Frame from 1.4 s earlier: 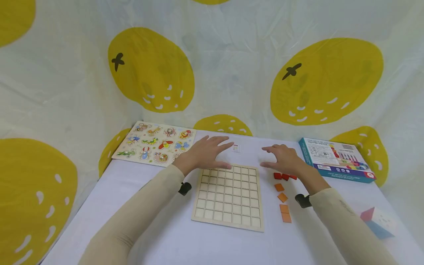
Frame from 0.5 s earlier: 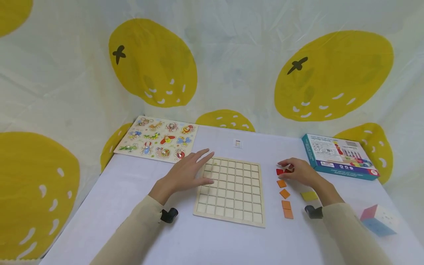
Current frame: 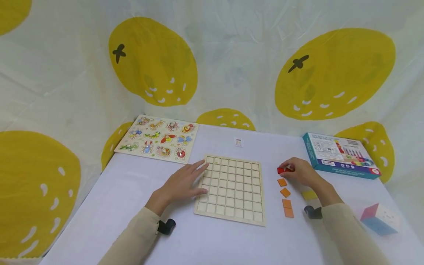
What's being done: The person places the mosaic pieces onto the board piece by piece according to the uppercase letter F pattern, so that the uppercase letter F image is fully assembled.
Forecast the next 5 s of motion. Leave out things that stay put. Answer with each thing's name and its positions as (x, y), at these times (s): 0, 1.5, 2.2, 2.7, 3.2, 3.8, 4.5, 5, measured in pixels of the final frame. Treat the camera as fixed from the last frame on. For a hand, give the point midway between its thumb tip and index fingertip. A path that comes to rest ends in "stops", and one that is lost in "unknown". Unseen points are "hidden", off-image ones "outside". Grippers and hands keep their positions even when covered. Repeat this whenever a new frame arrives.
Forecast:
red square mosaic tile: (280, 170) (251, 162) (224, 167) stops
right hand: (285, 172) (256, 163) (230, 169) (228, 169) (228, 170) (247, 163) (289, 172) (291, 173)

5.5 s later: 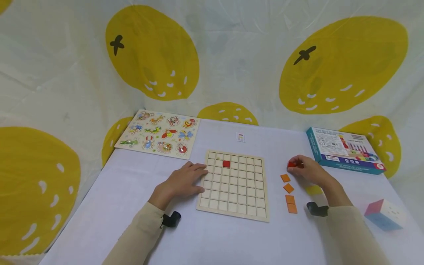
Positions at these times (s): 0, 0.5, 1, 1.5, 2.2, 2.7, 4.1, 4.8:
red square mosaic tile: (291, 164) (286, 158) (261, 152) (243, 158) (235, 164) stops
right hand: (293, 168) (290, 160) (266, 153) (248, 160) (240, 167) (240, 166) (259, 157) (297, 164)

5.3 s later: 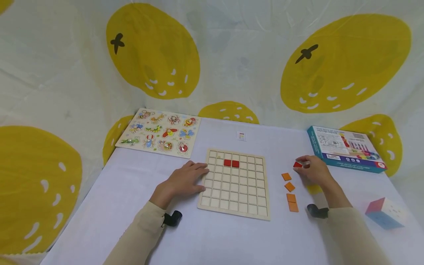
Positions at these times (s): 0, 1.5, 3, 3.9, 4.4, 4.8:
red square mosaic tile: (297, 165) (265, 155) (243, 164) stops
right hand: (301, 167) (270, 157) (249, 166) (249, 166) (262, 159) (280, 161)

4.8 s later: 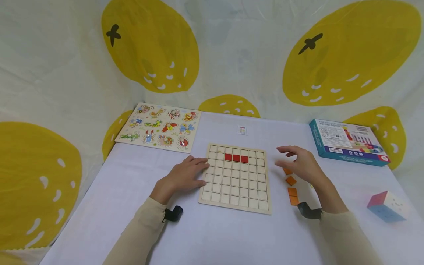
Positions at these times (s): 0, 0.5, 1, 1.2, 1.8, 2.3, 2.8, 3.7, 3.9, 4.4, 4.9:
orange square mosaic tile: (288, 171) (288, 171) (288, 171) (287, 170) (284, 170) (280, 169) (278, 168) (245, 160) (238, 162) (229, 165) (229, 164)
right hand: (281, 156) (291, 170) (291, 173) (290, 173) (287, 169) (282, 170) (282, 169) (250, 162) (242, 163) (233, 166) (232, 166)

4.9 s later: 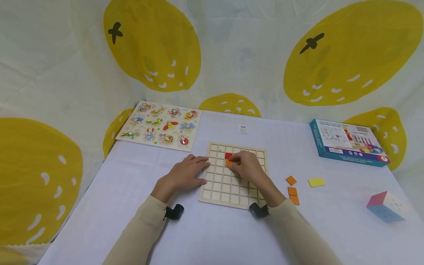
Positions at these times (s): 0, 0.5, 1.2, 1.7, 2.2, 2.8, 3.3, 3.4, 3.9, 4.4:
orange square mosaic tile: (291, 180) (291, 180) (291, 180) (291, 180) (291, 180) (291, 180) (290, 179) (289, 178) (289, 176) (283, 173)
right hand: (233, 165) (232, 165) (232, 165) (238, 165) (262, 163) (294, 177) (293, 181) (293, 181) (292, 178) (286, 173)

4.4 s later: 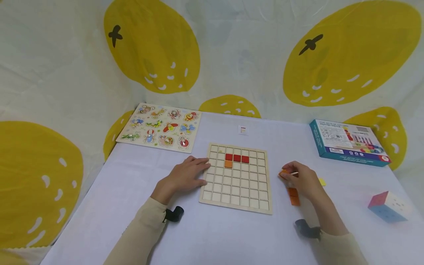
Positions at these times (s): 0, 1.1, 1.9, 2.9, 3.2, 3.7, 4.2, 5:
orange square mosaic tile: (284, 174) (240, 170) (230, 172) stops
right hand: (286, 173) (245, 170) (234, 175) (234, 175) (233, 175) (232, 175) (232, 176) (262, 179)

